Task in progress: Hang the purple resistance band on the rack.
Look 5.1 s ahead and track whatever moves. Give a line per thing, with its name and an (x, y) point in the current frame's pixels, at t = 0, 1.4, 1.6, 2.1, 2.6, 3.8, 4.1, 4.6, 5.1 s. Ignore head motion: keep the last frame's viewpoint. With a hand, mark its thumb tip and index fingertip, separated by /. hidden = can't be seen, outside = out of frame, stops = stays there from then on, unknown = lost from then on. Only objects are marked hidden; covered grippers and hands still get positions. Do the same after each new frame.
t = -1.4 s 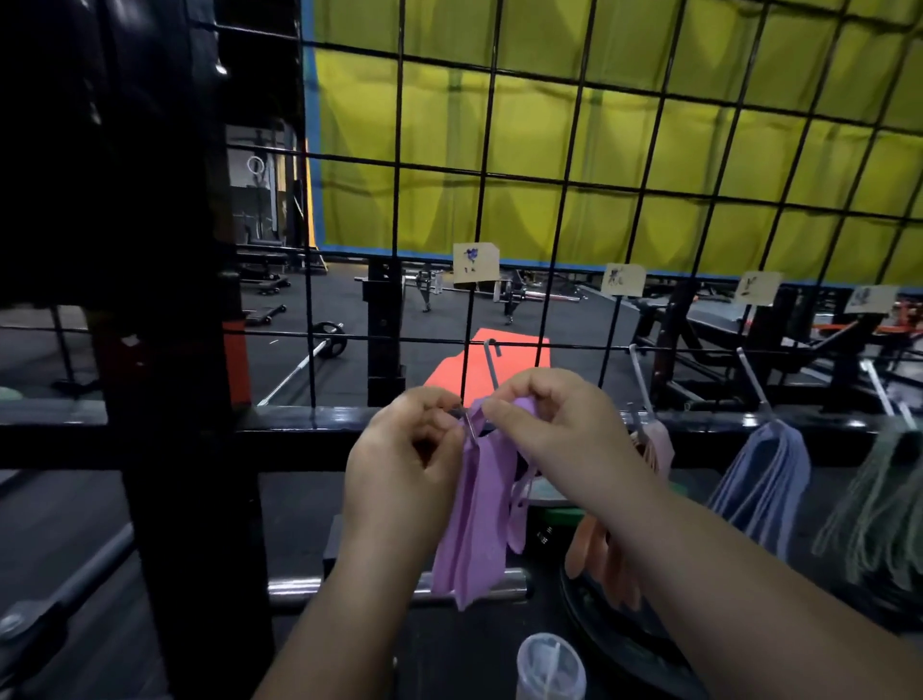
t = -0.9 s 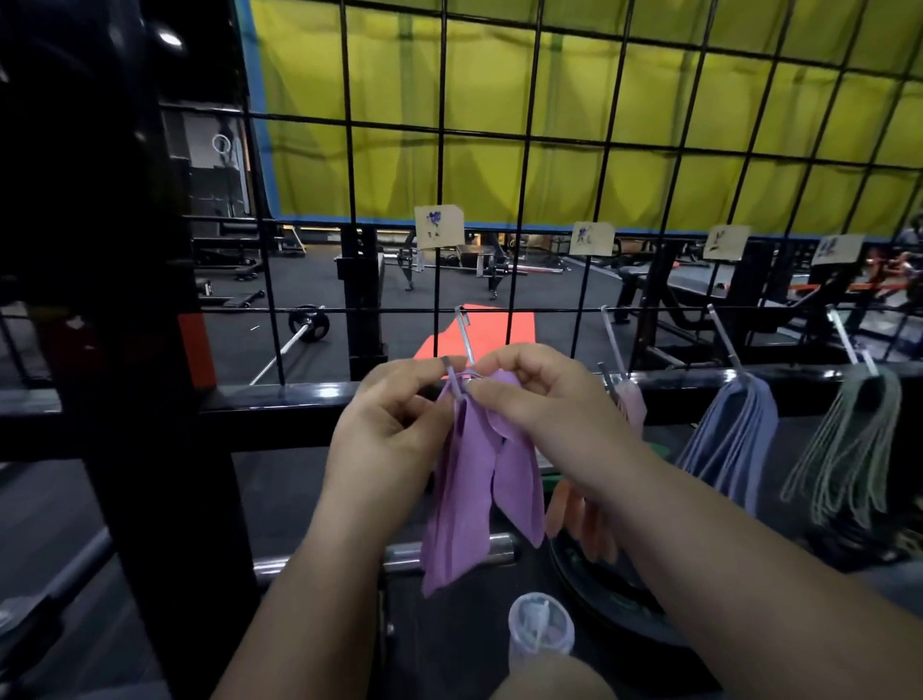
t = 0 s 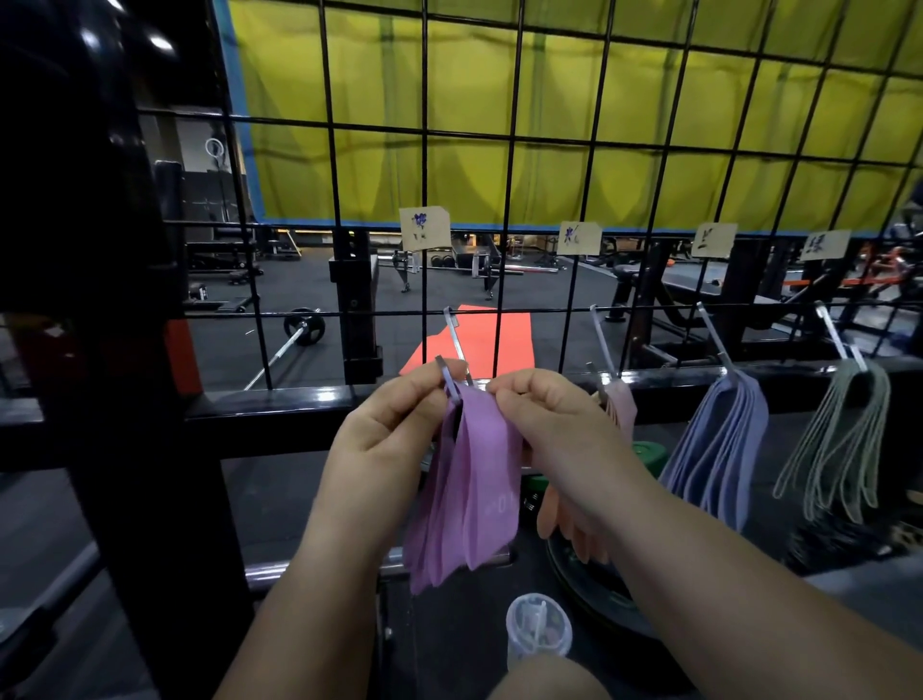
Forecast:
bunch of purple resistance bands: (464, 483) (463, 492) (461, 483) (463, 498) (471, 503) (458, 478) (457, 483) (465, 484) (444, 485)
left hand: (449, 394)/(465, 365) (459, 423)/(456, 394) (450, 416)/(455, 392) (442, 402)/(453, 417) (440, 395)/(425, 398) (465, 528)/(461, 503) (464, 544)/(467, 572) (487, 576)/(489, 613) (604, 583)/(598, 627)
right hand: (497, 394)/(474, 400) (460, 436)/(454, 454) (470, 439)/(459, 466) (464, 450)/(451, 467) (469, 452)/(474, 479) (472, 507)/(449, 518) (475, 537)/(470, 572) (512, 553)/(512, 607) (630, 578)/(644, 651)

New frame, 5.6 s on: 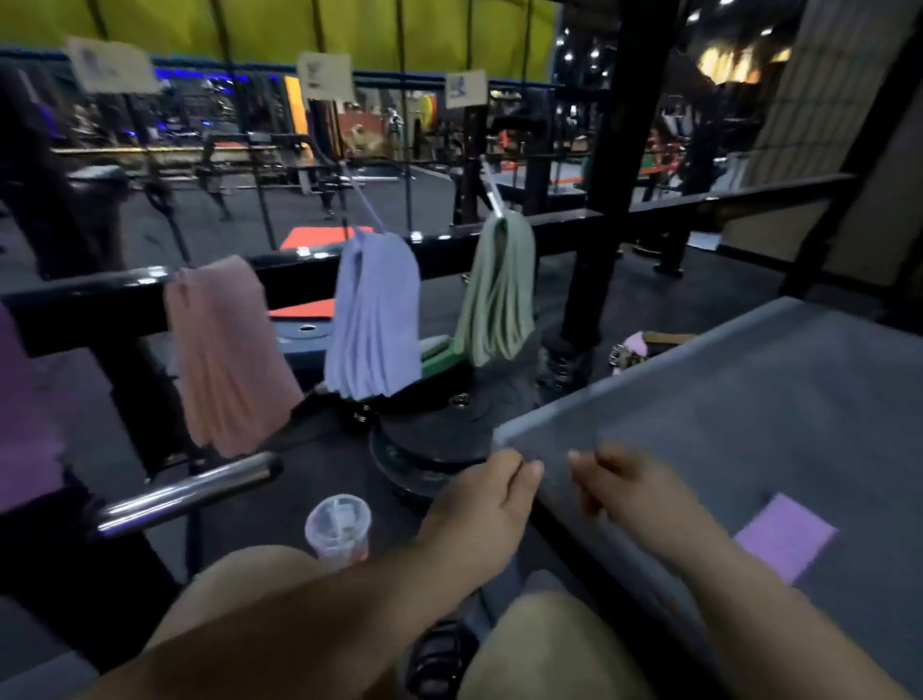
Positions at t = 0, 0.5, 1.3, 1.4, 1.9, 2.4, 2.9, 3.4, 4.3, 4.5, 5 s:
bunch of purple resistance bands: (23, 411) (23, 411) (23, 411) (23, 411) (23, 411) (23, 411) (23, 411) (23, 411) (11, 414) (25, 421) (6, 431)
single purple resistance band: (785, 537) (780, 564) (761, 537) (733, 528) (532, 476) (116, 450) outside outside outside outside outside
left hand: (537, 459)/(517, 491) (716, 547)/(696, 530) (727, 503)/(712, 498) (724, 486)/(706, 479) (570, 387)/(550, 374) (299, 409)/(288, 365) (112, 396)/(22, 398) outside outside outside outside
right hand: (568, 453)/(588, 498) (787, 582)/(761, 542) (756, 558)/(746, 499) (742, 536)/(733, 481) (568, 434)/(568, 393) (299, 355)/(348, 338) outside/(86, 329) outside outside outside outside

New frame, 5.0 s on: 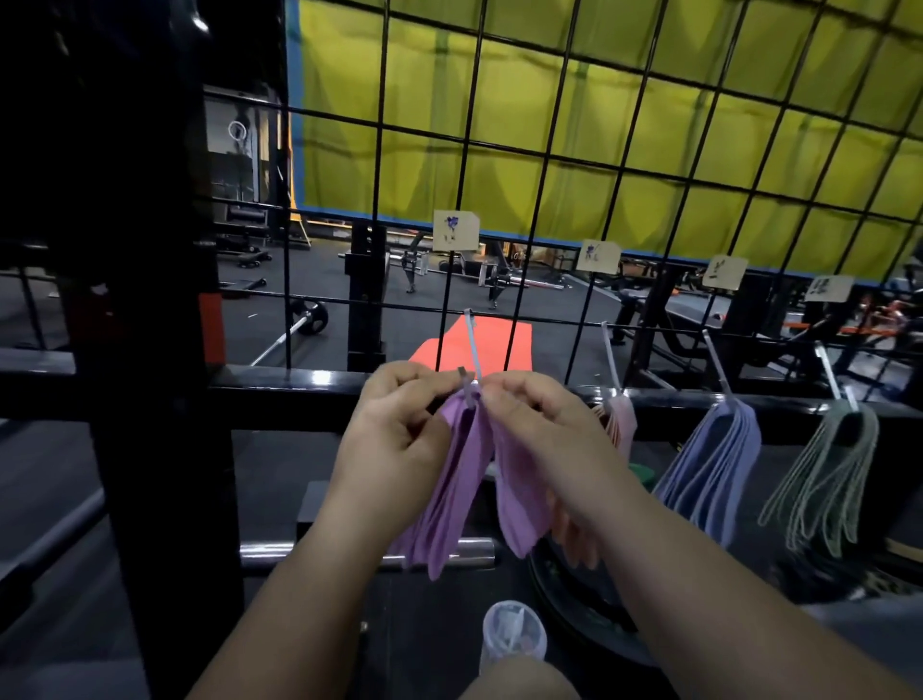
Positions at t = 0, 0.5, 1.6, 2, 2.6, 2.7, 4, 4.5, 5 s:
bunch of purple resistance bands: (444, 488) (463, 494) (471, 484) (469, 488) (463, 489) (466, 495) (482, 503) (491, 509) (473, 483)
single purple resistance band: (511, 473) (518, 467) (480, 487) (477, 491) (479, 486) (485, 492) hidden hidden hidden
left hand: (433, 417)/(475, 374) (470, 389)/(496, 371) (468, 408)/(471, 383) (464, 405)/(473, 384) (462, 409)/(487, 375) (466, 410)/(490, 373) (474, 398)/(488, 396) (477, 402)/(493, 387) (458, 395)/(466, 396)
right hand: (482, 385)/(471, 386) (507, 387)/(489, 386) (469, 432)/(464, 431) (467, 454)/(457, 447) (480, 416)/(480, 394) (470, 417)/(480, 392) (501, 391)/(495, 412) (498, 422)/(482, 423) (509, 420)/(497, 406)

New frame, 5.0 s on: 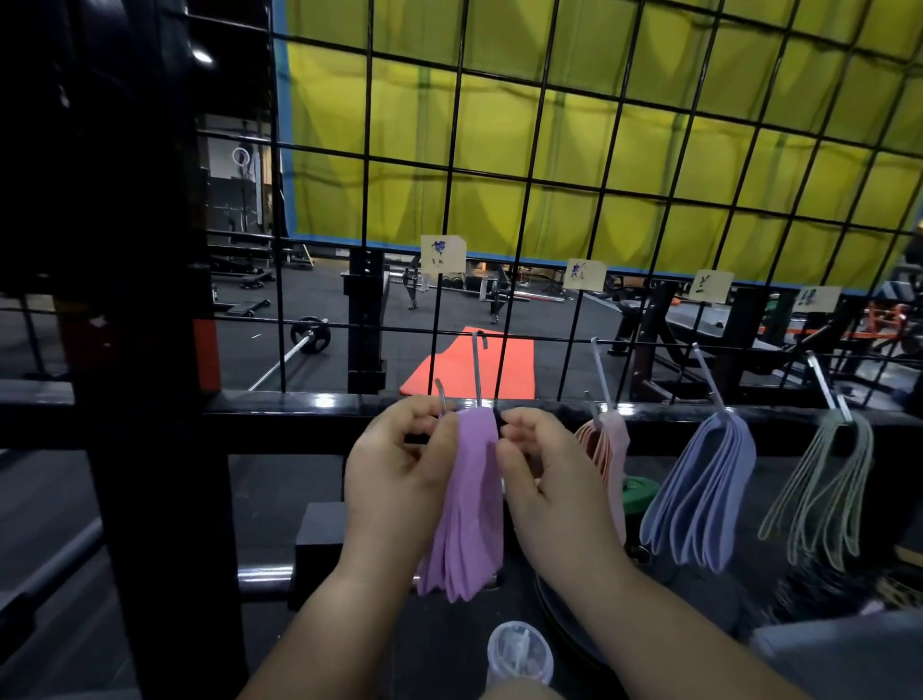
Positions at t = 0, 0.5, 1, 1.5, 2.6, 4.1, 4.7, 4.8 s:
bunch of purple resistance bands: (467, 502) (467, 511) (465, 495) (467, 501) (469, 480) (469, 519) (454, 500) (452, 495)
left hand: (448, 415)/(456, 415) (458, 414)/(456, 415) (459, 500)/(460, 466) (438, 429)/(420, 389) (413, 373)/(435, 378) (429, 415)/(425, 422) (461, 478)/(453, 475) (460, 508)/(456, 498)
right hand: (499, 438)/(486, 425) (484, 428)/(478, 441) (482, 476)/(451, 479) (484, 448)/(454, 473) (452, 380)/(424, 392) (460, 424)/(463, 479) (461, 474)/(437, 482) (463, 495)/(436, 496)

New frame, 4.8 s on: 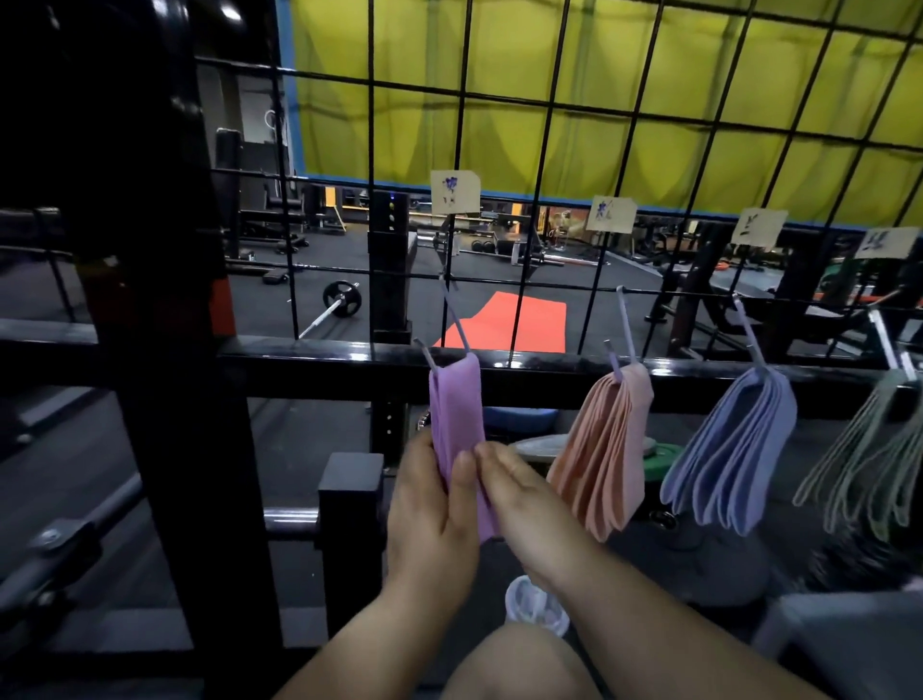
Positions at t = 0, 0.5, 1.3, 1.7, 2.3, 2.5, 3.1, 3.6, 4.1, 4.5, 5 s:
bunch of pink resistance bands: (603, 452) (603, 452) (603, 452) (603, 452) (620, 457) (618, 457) (626, 470) (633, 439) (622, 457) (635, 472) (652, 475)
left hand: (468, 456)/(466, 447) (466, 481)/(461, 461) (462, 509)/(435, 484) (478, 485)/(478, 463) (605, 386)/(596, 349) (610, 376)/(616, 344) (618, 366)/(648, 366) (618, 340)/(665, 340) (594, 359)/(611, 349) (605, 378)/(625, 355) (620, 370)/(631, 337)
right hand: (474, 445)/(448, 446) (475, 468)/(458, 486) (493, 484)/(486, 535) (537, 437)/(521, 514) (664, 373)/(633, 428) (653, 374)/(650, 418) (630, 364)/(601, 398) (650, 330)/(604, 350) (606, 360)/(579, 381) (621, 372)/(576, 379) (624, 366)/(572, 382)

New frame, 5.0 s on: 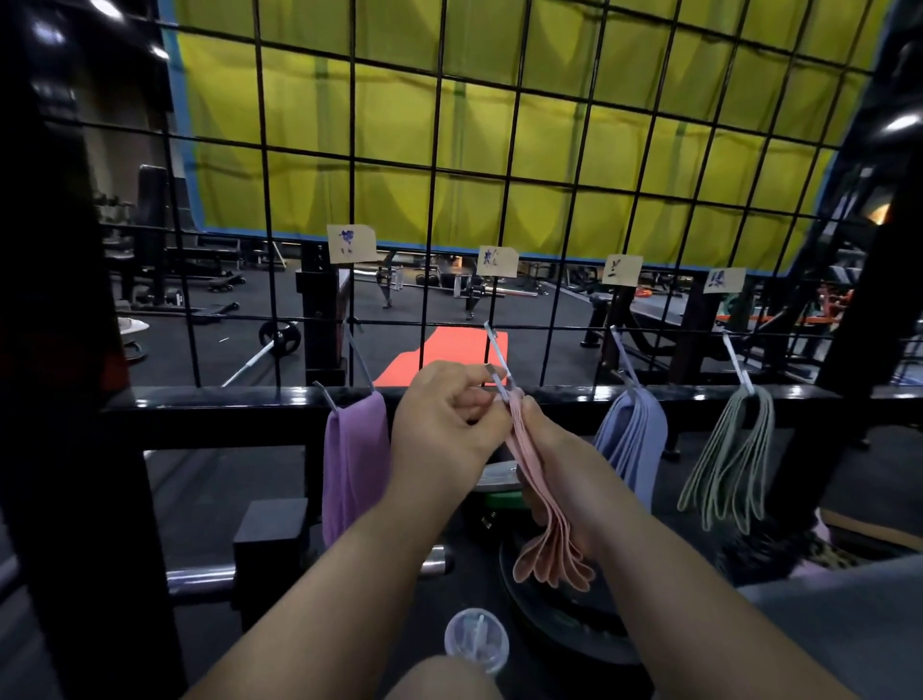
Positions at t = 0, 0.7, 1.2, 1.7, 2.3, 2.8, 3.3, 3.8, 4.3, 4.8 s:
bunch of pink resistance bands: (544, 495) (548, 493) (543, 486) (535, 484) (513, 494) (519, 494) (514, 494) (500, 467) stops
left hand: (508, 401)/(511, 370) (496, 400)/(508, 390) (470, 371)/(496, 393) (468, 372)/(498, 392) (517, 401)/(495, 387) (502, 398)/(491, 380) (497, 404)/(500, 413) (501, 459)/(498, 428) (512, 494)/(489, 460) (509, 522)/(499, 525)
right hand: (515, 396)/(471, 414) (507, 391)/(477, 426) (518, 395)/(509, 430) (516, 406)/(515, 444) (510, 413)/(487, 442) (517, 414)/(491, 437) (509, 424)/(485, 439) (520, 462)/(490, 468) (513, 489)/(487, 500) (510, 507)/(492, 515)

